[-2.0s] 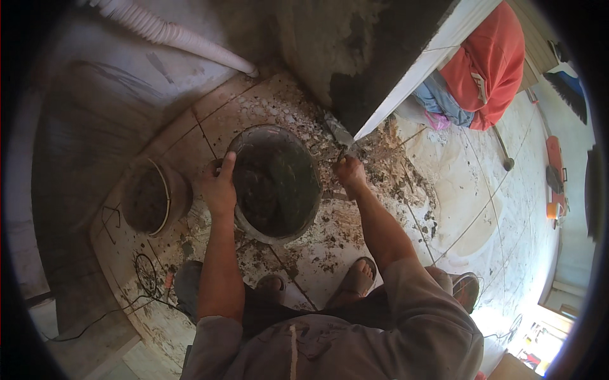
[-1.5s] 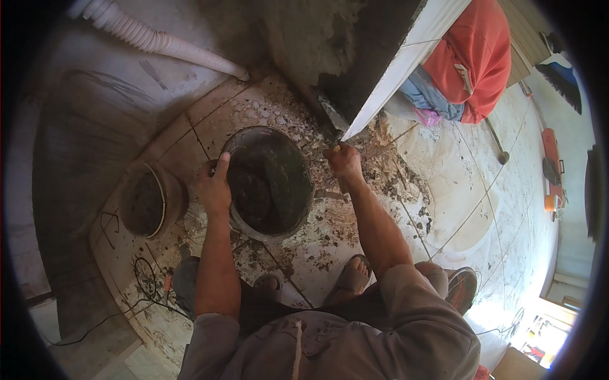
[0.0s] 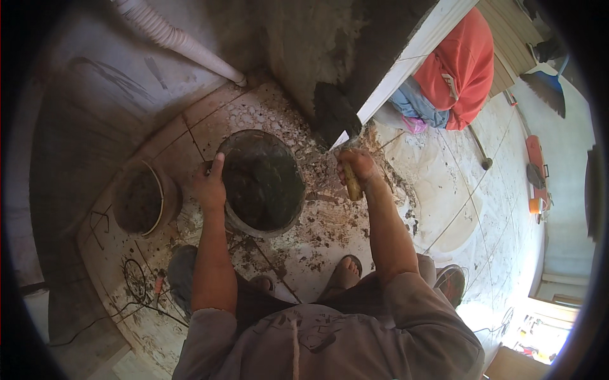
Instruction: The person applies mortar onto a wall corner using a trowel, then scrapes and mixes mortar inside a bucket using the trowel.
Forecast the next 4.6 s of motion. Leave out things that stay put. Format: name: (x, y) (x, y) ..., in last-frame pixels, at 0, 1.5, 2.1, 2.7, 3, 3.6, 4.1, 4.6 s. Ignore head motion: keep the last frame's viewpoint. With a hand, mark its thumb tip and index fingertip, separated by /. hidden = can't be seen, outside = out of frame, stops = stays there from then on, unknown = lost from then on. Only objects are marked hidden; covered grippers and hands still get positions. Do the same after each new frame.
wooden-handled trowel: (348, 141) (376, 130) (335, 141) (341, 147) (340, 137) (399, 91) (314, 151) (277, 148)
left hand: (221, 154)/(215, 163) (219, 155)/(215, 165) (221, 157)/(217, 166) (219, 155)/(214, 164) (224, 154)/(220, 162) (218, 157)/(213, 165) (235, 157)/(228, 159) (246, 155)/(239, 162)
right hand: (339, 155)/(341, 159) (347, 149)/(350, 153) (325, 157)/(333, 157) (327, 165)/(332, 171) (327, 155)/(335, 158) (361, 114)/(373, 121) (317, 173)/(314, 163) (285, 147)/(282, 138)

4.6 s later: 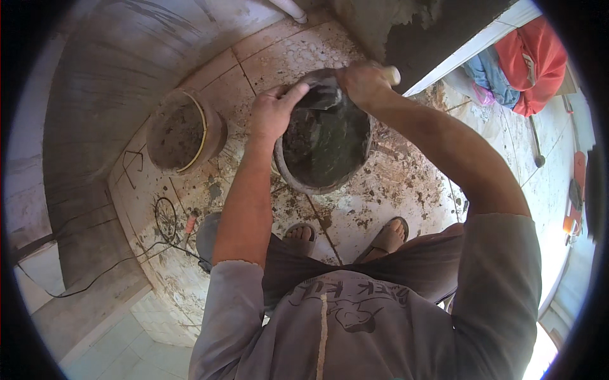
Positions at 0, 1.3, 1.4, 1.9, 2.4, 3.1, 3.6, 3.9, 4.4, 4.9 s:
wooden-handled trowel: (339, 88) (349, 127) (339, 138) (316, 171) (302, 158) (346, 141) (423, 79) (440, 66) (431, 73) (445, 65)
grey bucket of wet mortar: (323, 132) (322, 140) (322, 139) (315, 140) (313, 143) (308, 128) (316, 126) (318, 123) (310, 123) (316, 122)
left hand: (307, 88)/(297, 96) (332, 101)/(317, 101) (322, 100)/(309, 100) (287, 115)/(285, 115) (274, 119)/(274, 125) (256, 98)/(253, 109) (269, 92)/(263, 114) (270, 88)/(264, 109) (264, 85)/(259, 110) (272, 84)/(265, 107)
right hand: (349, 88)/(345, 79) (363, 128)/(362, 125) (356, 137)/(356, 135) (341, 177)/(342, 175) (316, 182)/(322, 183) (364, 172)/(362, 165) (407, 101)/(401, 103) (437, 71)/(426, 76) (422, 92)/(418, 92) (438, 73)/(431, 79)

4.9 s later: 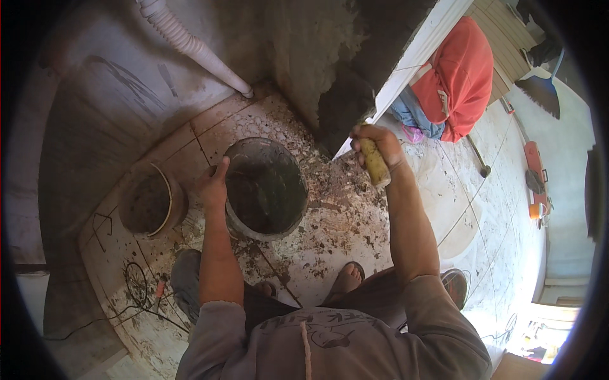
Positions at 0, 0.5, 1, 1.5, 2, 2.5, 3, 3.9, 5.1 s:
wooden-handled trowel: (364, 122) (393, 110) (329, 155) (356, 158) (324, 151) (344, 125) (399, 93) (251, 218) (266, 201)
grey bucket of wet mortar: (265, 188) (262, 190) (261, 193) (259, 189) (262, 191) (264, 186) (261, 191) (272, 201) (271, 202)
left hand: (226, 158)/(221, 177) (219, 161)/(217, 182) (222, 166)/(221, 186) (218, 162)/(217, 180) (226, 163)/(223, 180) (226, 157)/(222, 178) (225, 160)/(220, 176) (245, 178)/(243, 184) (249, 175)/(244, 185)
right hand: (357, 130)/(353, 137) (359, 151)/(359, 143) (319, 169)/(321, 172) (334, 175)/(335, 179) (316, 164)/(321, 164) (330, 139)/(334, 140) (372, 114)/(375, 121) (257, 226)/(258, 222) (286, 216)/(283, 209)

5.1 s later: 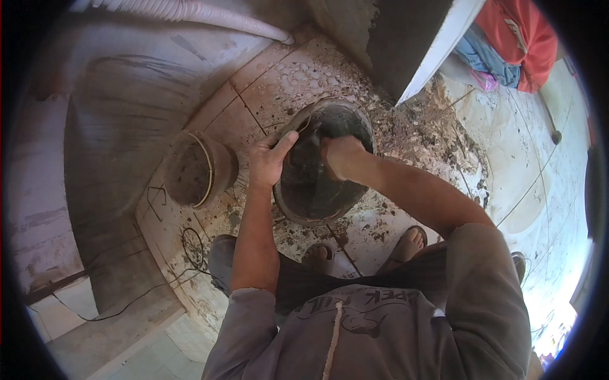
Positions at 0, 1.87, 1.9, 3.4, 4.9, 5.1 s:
wooden-handled trowel: (321, 157) (335, 178) (333, 176) (321, 188) (423, 45) (439, 19)
grey bucket of wet mortar: (324, 161) (329, 166) (327, 164) (317, 164) (312, 143) (312, 144)
left hand: (293, 133)/(291, 143) (316, 129)/(311, 131) (310, 128)/(305, 131) (293, 129)/(289, 137) (262, 111)/(264, 127) (268, 110)/(266, 129)
right hand: (344, 174)/(341, 165) (365, 177)/(361, 170) (363, 180)/(360, 174) (351, 194)/(350, 187) (409, 70)/(412, 77) (424, 32)/(429, 46)

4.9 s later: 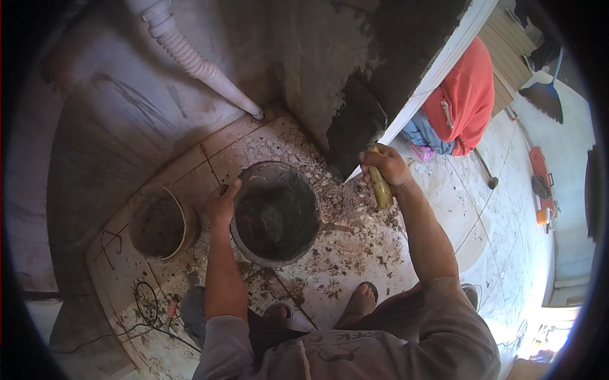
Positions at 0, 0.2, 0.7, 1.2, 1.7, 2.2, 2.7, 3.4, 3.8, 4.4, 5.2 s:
wooden-handled trowel: (375, 136) (391, 119) (375, 139) (384, 110) (461, 129) (332, 212) (306, 213) (277, 248) (280, 227) (295, 233) (287, 258)
grey bucket of wet mortar: (275, 213) (277, 214) (279, 215) (285, 215) (281, 215) (281, 219) (290, 224) (285, 226) (294, 227) (288, 227) (296, 229)
left hand: (237, 180)/(233, 195) (243, 180)/(236, 197) (249, 180)/(243, 197) (258, 180)/(249, 197) (248, 182)/(239, 199) (247, 186)/(237, 187) (273, 187)/(262, 198) (263, 197)/(253, 210) (277, 197)/(268, 204) (272, 195)/(263, 206) (270, 214)/(266, 219)
right hand: (362, 156)/(364, 161) (378, 130)/(381, 139) (359, 165)/(367, 162) (367, 131)/(375, 133) (438, 142)/(435, 151) (348, 238)/(355, 218) (321, 210)/(317, 198) (295, 248)/(297, 240) (292, 227)/(295, 223) (298, 248)/(303, 249) (293, 277)/(295, 276)

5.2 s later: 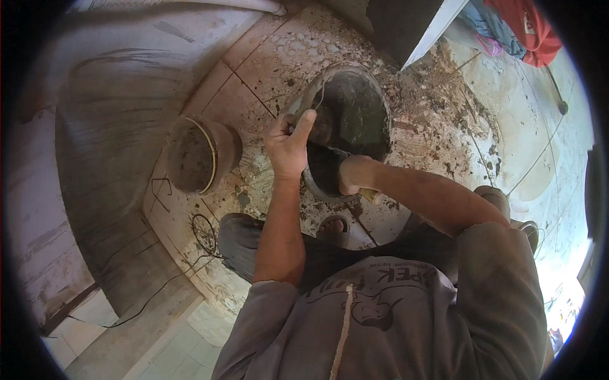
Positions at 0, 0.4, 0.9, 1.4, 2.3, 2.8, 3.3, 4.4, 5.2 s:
wooden-handled trowel: (341, 163) (322, 176) (359, 92) (368, 130) (335, 189) (345, 176) (376, 142) (357, 147) (355, 156)
grey bucket of wet mortar: (344, 132) (333, 137) (342, 129) (346, 136) (325, 158) (305, 142) (298, 127) (308, 105) (300, 110)
left hand: (307, 117)/(304, 123) (286, 129)/(285, 139) (320, 89)/(311, 102) (354, 112)/(343, 118) (322, 163)/(309, 135) (265, 126)/(256, 112) (257, 104)/(249, 97) (261, 74)/(256, 80) (251, 85)/(247, 87)
right hand: (349, 187)/(351, 184) (321, 203)/(327, 202) (380, 120)/(379, 109) (381, 156)/(380, 144) (340, 200)/(345, 194) (361, 200)/(361, 195) (389, 179)/(384, 166) (380, 191)/(375, 168) (370, 159)/(362, 174)

